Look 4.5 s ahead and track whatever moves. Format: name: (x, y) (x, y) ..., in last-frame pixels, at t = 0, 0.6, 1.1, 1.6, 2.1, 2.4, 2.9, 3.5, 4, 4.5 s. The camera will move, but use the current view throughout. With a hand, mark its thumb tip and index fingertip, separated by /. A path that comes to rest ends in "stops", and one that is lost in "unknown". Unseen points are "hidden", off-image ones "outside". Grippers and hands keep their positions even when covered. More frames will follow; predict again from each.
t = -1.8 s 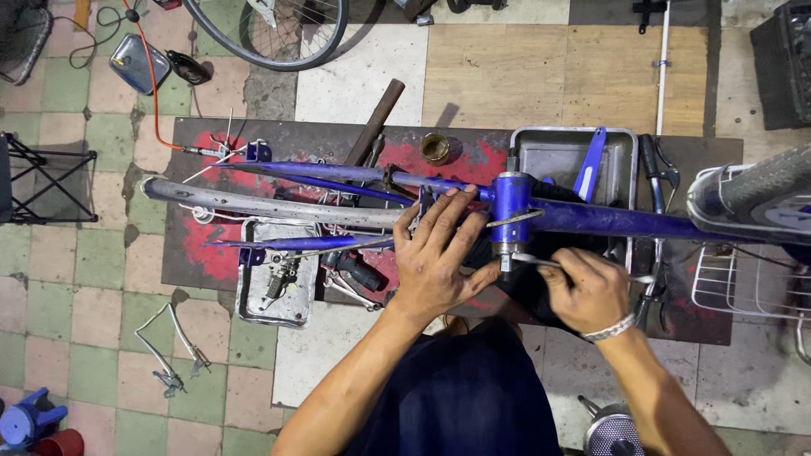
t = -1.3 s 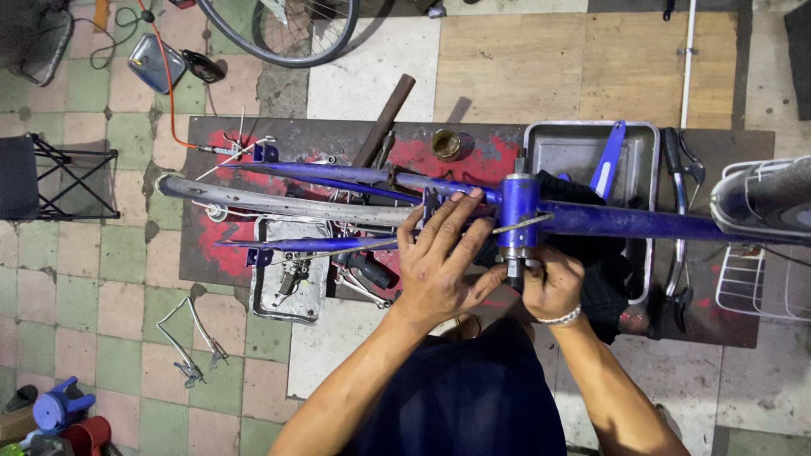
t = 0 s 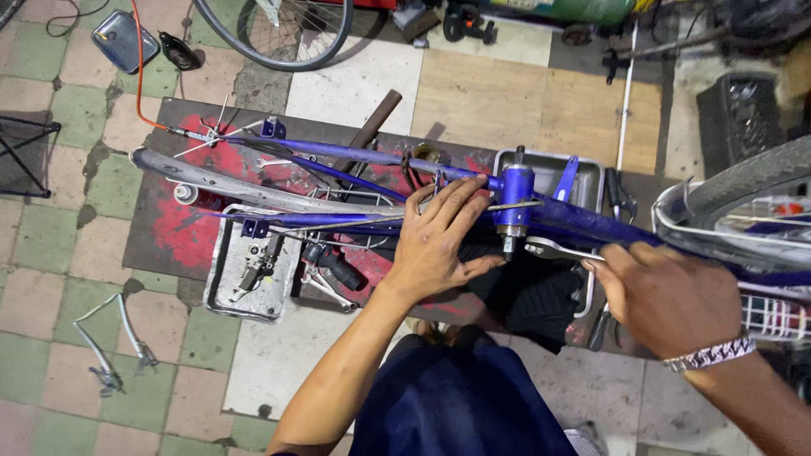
long silver wrench: (621, 263) (657, 258) (682, 295) (707, 231) (696, 230) (692, 266) (686, 233) (652, 251) (588, 253) (565, 252)
left hand: (505, 260)/(485, 193) (497, 251)/(499, 187) (498, 246)/(512, 186) (519, 256)/(514, 187) (532, 243)/(518, 193) (529, 242)/(512, 192) (523, 241)/(505, 196) (526, 241)/(495, 195) (538, 244)/(505, 193) (542, 261)/(521, 177)
right hand: (588, 272)/(621, 269) (606, 267)/(639, 258) (573, 282)/(634, 304) (602, 240)/(626, 244) (598, 237)/(617, 247) (592, 254)/(643, 260) (598, 244)/(615, 222) (582, 256)/(616, 249) (557, 246)/(577, 249) (548, 241)/(557, 242)

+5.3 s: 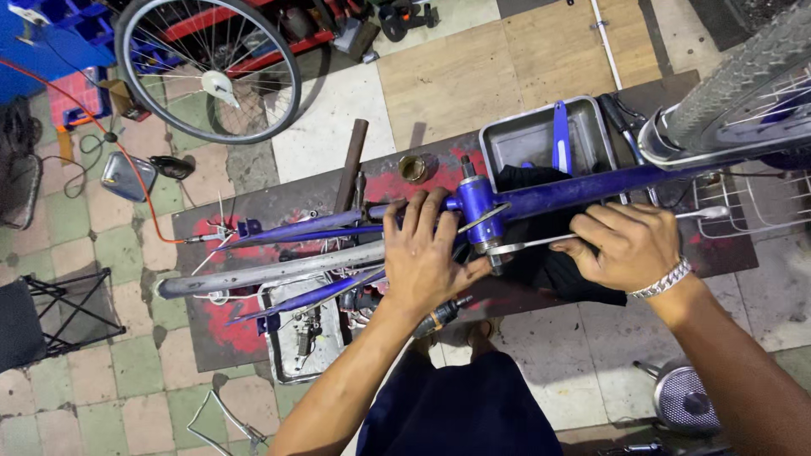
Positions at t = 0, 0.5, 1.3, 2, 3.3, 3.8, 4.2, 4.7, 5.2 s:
long silver wrench: (602, 231) (533, 255) (510, 269) (446, 351) (566, 258) (563, 261) (544, 261) (511, 263) (507, 270)
left hand: (498, 254)/(455, 213) (488, 263)/(454, 217) (490, 265)/(455, 223) (494, 281)/(466, 227) (526, 283)/(469, 228) (527, 280)/(470, 219) (525, 277)/(471, 228) (518, 274)/(469, 223) (519, 271)/(468, 226)
right hand: (556, 238)/(584, 232) (522, 243)/(530, 242) (512, 248)/(508, 252) (476, 318)/(453, 313) (534, 259)/(556, 256) (535, 259)/(555, 255) (526, 257)/(533, 248) (507, 260)/(499, 248) (502, 266)/(492, 249)

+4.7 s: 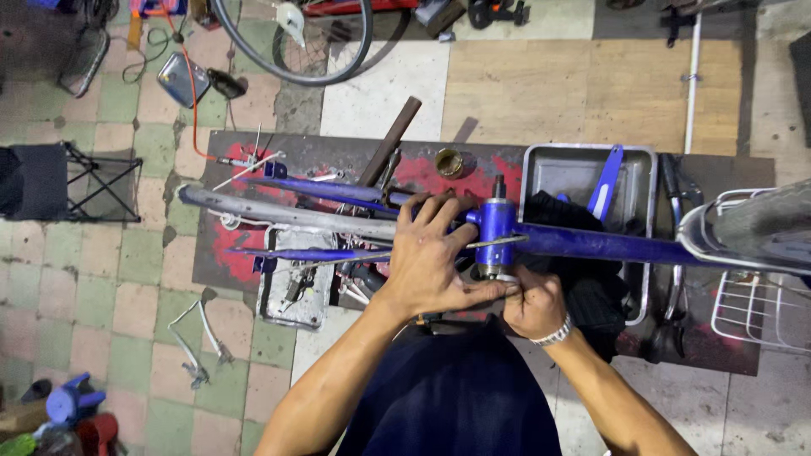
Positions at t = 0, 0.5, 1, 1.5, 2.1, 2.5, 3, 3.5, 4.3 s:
long silver wrench: (509, 280) (503, 285) (549, 306) (627, 341) (540, 277) (428, 305) (370, 285) (383, 300) (378, 312)
left hand: (509, 296)/(479, 230) (511, 294)/(477, 232) (500, 316)/(474, 229) (486, 319)/(473, 228) (514, 279)/(520, 229) (523, 273)/(518, 224) (514, 292)/(499, 228) (510, 295)/(495, 231) (484, 290)/(504, 232)
right hand: (507, 276)/(503, 261) (499, 280)/(496, 260) (490, 292)/(483, 282) (540, 322)/(561, 302) (507, 273)/(532, 258) (439, 311)/(449, 283) (289, 257)/(325, 273) (252, 277)/(285, 287) (311, 296)/(358, 320)

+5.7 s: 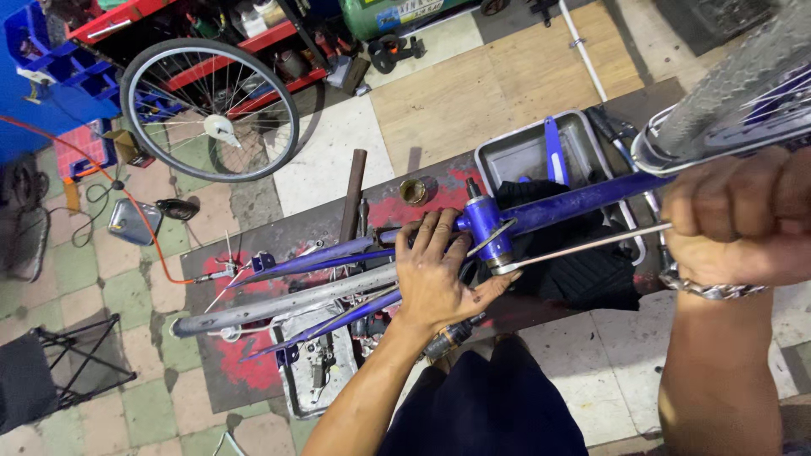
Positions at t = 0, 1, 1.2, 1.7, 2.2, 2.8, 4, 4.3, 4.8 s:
long silver wrench: (615, 238) (601, 287) (657, 332) (612, 355) (624, 320) (599, 266) (601, 262) (606, 259) (599, 267)
left hand: (512, 276)/(464, 235) (466, 267)/(456, 246) (533, 394)/(514, 347) (506, 383)/(525, 410) (477, 382)/(444, 356) (498, 339)/(434, 230) (494, 331)/(433, 229) (492, 330)/(430, 227) (486, 326)/(429, 226)
right hand: (809, 200)/(784, 223) (729, 279)/(706, 307) outside/(807, 363) (704, 288)/(683, 296) (594, 340)/(598, 327) (576, 291)/(575, 270) (547, 288)/(586, 274) (556, 280)/(578, 258) (561, 288)/(581, 265)

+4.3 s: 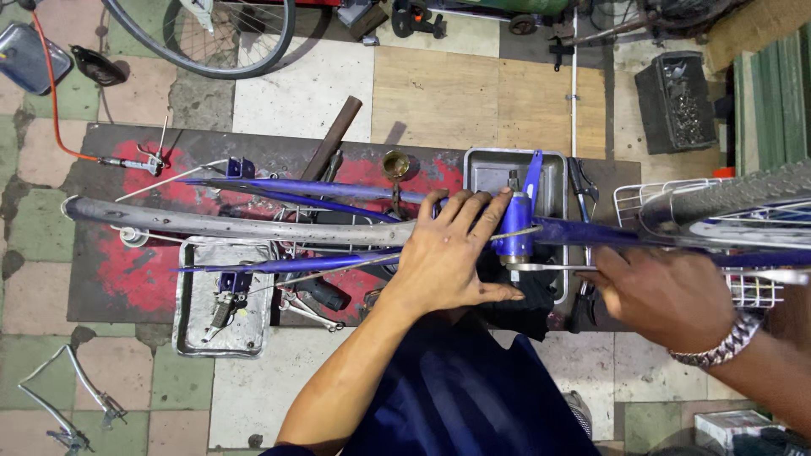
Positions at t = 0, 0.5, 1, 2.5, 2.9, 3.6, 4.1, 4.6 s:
long silver wrench: (640, 271) (621, 277) (539, 311) (453, 281) (469, 285) (461, 277) (467, 293) (476, 284)
left hand: (522, 300)/(503, 186) (519, 296)/(501, 184) (525, 307)/(513, 192) (534, 308)/(519, 198) (538, 318)/(527, 203) (526, 306)/(515, 194) (529, 288)/(518, 195) (523, 290)/(518, 201)
right hand: (586, 276)/(610, 263) (579, 285)/(603, 271) (533, 300)/(533, 292) (424, 283)/(419, 264) (472, 281)/(475, 263) (433, 266)/(429, 249) (432, 270)/(428, 258) (488, 278)/(488, 268)

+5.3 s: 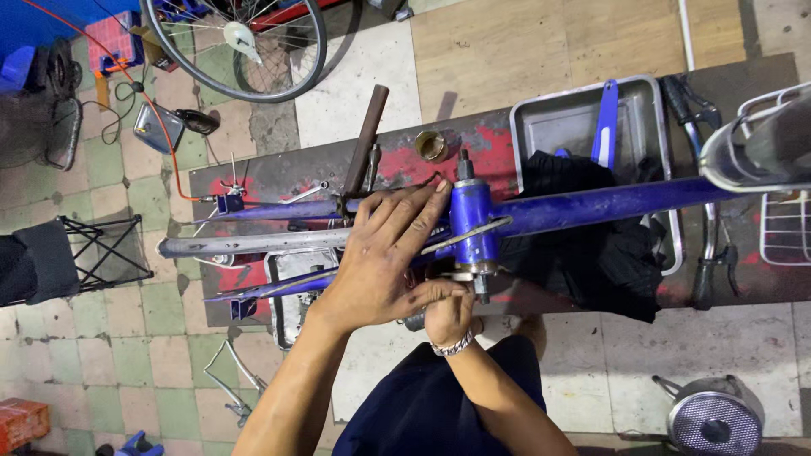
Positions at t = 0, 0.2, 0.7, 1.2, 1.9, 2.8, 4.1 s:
long silver wrench: (459, 277) (464, 282) (463, 287) (484, 301) (476, 269) (489, 270) hidden
left hand: (465, 300)/(442, 187) (465, 300)/(442, 187) (462, 290)/(439, 187) (465, 294)/(445, 192) (451, 297)/(427, 186) (453, 289)/(424, 186) (770, 336)/(776, 157)
right hand: (441, 279)/(429, 259) (448, 277)/(443, 243) (444, 280)/(451, 240) (450, 288)/(458, 262) (467, 270)/(460, 252) (492, 265)/(495, 251) (466, 230)/(446, 190)

